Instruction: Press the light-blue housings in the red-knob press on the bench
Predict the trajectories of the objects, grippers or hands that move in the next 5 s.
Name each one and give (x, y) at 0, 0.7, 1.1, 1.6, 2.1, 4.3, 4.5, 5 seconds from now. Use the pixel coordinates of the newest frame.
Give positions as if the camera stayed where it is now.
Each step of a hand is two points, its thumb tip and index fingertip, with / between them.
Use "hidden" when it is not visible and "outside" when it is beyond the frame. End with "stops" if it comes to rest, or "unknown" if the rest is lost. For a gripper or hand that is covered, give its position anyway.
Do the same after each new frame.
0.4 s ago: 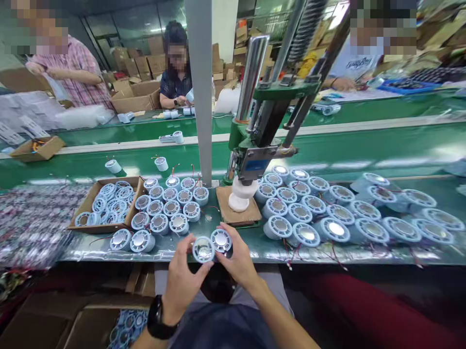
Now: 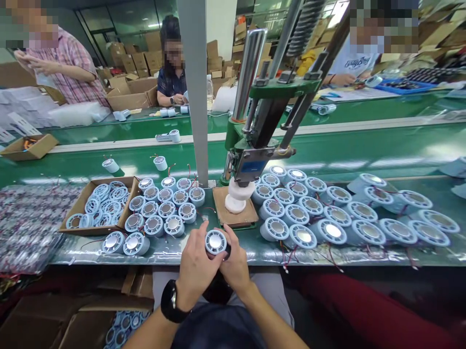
press lever with red knob: (320, 76) (320, 76) (320, 76) (312, 74) hidden (320, 65) stops
light-blue housing: (216, 245) (215, 245) (215, 230) (237, 196) (236, 197) hidden hidden hidden
light-blue slotted ring: (216, 241) (215, 242) (215, 227) hidden hidden hidden hidden hidden
light-blue housing: (111, 166) (111, 166) (111, 166) (111, 166) (111, 166) (111, 166) (111, 166) (224, 244)
left hand: (216, 249)/(209, 221) (216, 250)/(206, 222) (221, 235)/(215, 216) (246, 204)/(240, 188) (242, 208)/(225, 181) (111, 203)/(116, 203) (116, 199)/(113, 202) (153, 219)/(156, 209)
right hand: (212, 248)/(224, 225) (211, 248)/(219, 225) (312, 120)/(326, 62) outside unknown

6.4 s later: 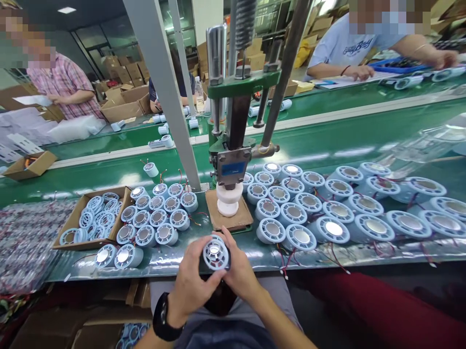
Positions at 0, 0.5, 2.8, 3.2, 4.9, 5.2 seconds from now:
press lever with red knob: (285, 66) (285, 66) (328, 74) (279, 62) stops
light-blue housing: (218, 252) (216, 252) (227, 207) (227, 207) (326, 158) hidden
light-blue housing: (151, 169) (151, 169) (174, 167) (174, 171) (197, 234) (197, 234)
light-blue slotted ring: hidden hidden hidden hidden (114, 201) (182, 263)
left hand: (214, 262)/(204, 237) (214, 257)/(207, 226) (172, 164)/(174, 158) (173, 174)/(169, 169) (121, 216)/(127, 207) (176, 262)/(182, 248)

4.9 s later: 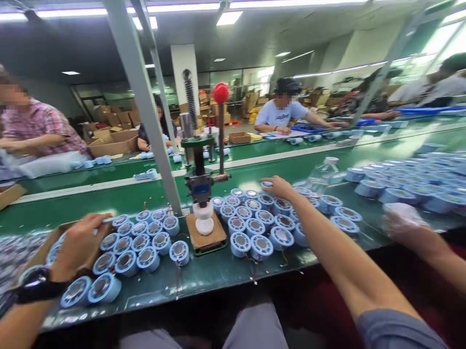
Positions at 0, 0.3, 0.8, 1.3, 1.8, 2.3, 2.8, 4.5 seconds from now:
light-blue housing: (179, 253) (179, 253) (182, 263) (210, 264) (209, 268) (190, 271) (187, 273) (200, 223)
light-blue slotted ring: (106, 220) (163, 285) (151, 280) (187, 266) (180, 274) (188, 269) (186, 269) hidden
light-blue housing: (148, 259) (148, 259) (148, 259) (148, 259) (148, 259) (148, 259) (148, 259) (168, 264)
left hand: (111, 234)/(116, 227) (158, 283)/(164, 269) (149, 281)/(156, 276) (179, 281)/(194, 261) (185, 289)/(181, 252) (189, 281)/(184, 244) (189, 277)/(179, 250) (179, 288)/(179, 259)
right hand: (259, 185)/(261, 182) (260, 182)/(267, 186) (178, 272)/(173, 262) (206, 273)/(203, 267) (206, 275)/(207, 252) (191, 278)/(194, 249) (188, 277)/(190, 252) (216, 113)/(216, 95)

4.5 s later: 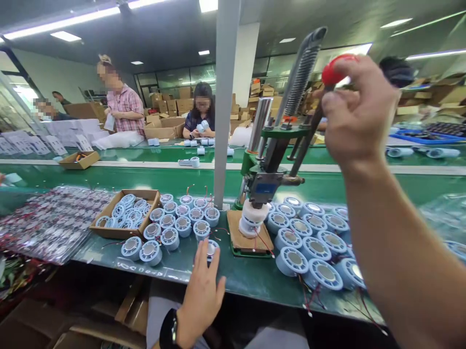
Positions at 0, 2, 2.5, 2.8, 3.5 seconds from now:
press lever with red knob: (312, 126) (323, 120) stops
light-blue housing: (210, 251) (225, 248) (229, 263) stops
light-blue slotted ring: hidden (208, 268) (197, 261) (220, 260) (234, 258)
left hand: (219, 279)/(224, 251) (204, 258)/(209, 251) (198, 268)/(197, 247) (220, 269)/(217, 242) (234, 271)/(234, 246)
right hand: (342, 87)/(344, 60) (393, 278)/(388, 255) (222, 265)/(218, 260) (233, 274)/(232, 248) (245, 273)/(234, 242)

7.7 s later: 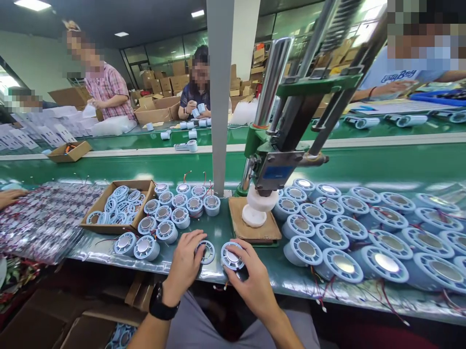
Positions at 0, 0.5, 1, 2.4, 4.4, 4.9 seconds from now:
press lever with red knob: (348, 85) (348, 85) (348, 85) (406, 67) (368, 54) (368, 54)
light-blue housing: (233, 257) (232, 256) (229, 255) (255, 207) outside outside
light-blue slotted ring: (205, 252) (231, 252) (230, 251) hidden outside outside
left hand: (202, 245)/(208, 237) (228, 266)/(231, 229) (232, 263)/(229, 237) (266, 220)/(240, 187) unknown
right hand: (229, 264)/(225, 250) (231, 262)/(234, 238) (239, 264)/(230, 239) unknown

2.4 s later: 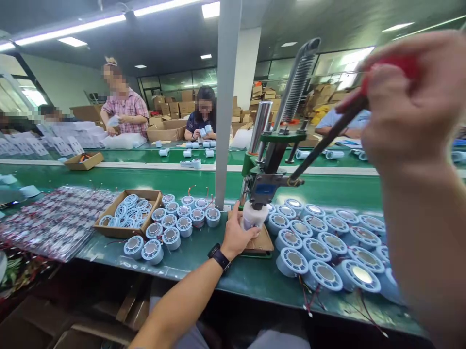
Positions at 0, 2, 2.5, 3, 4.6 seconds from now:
press lever with red knob: (336, 131) (320, 119) stops
light-blue housing: (253, 219) outside outside hidden hidden
light-blue housing: (152, 251) (152, 251) (152, 251) (152, 251) (230, 271)
light-blue slotted ring: hidden hidden hidden (185, 237) (233, 263)
right hand: (387, 74)/(345, 65) (462, 314)/outside outside unknown

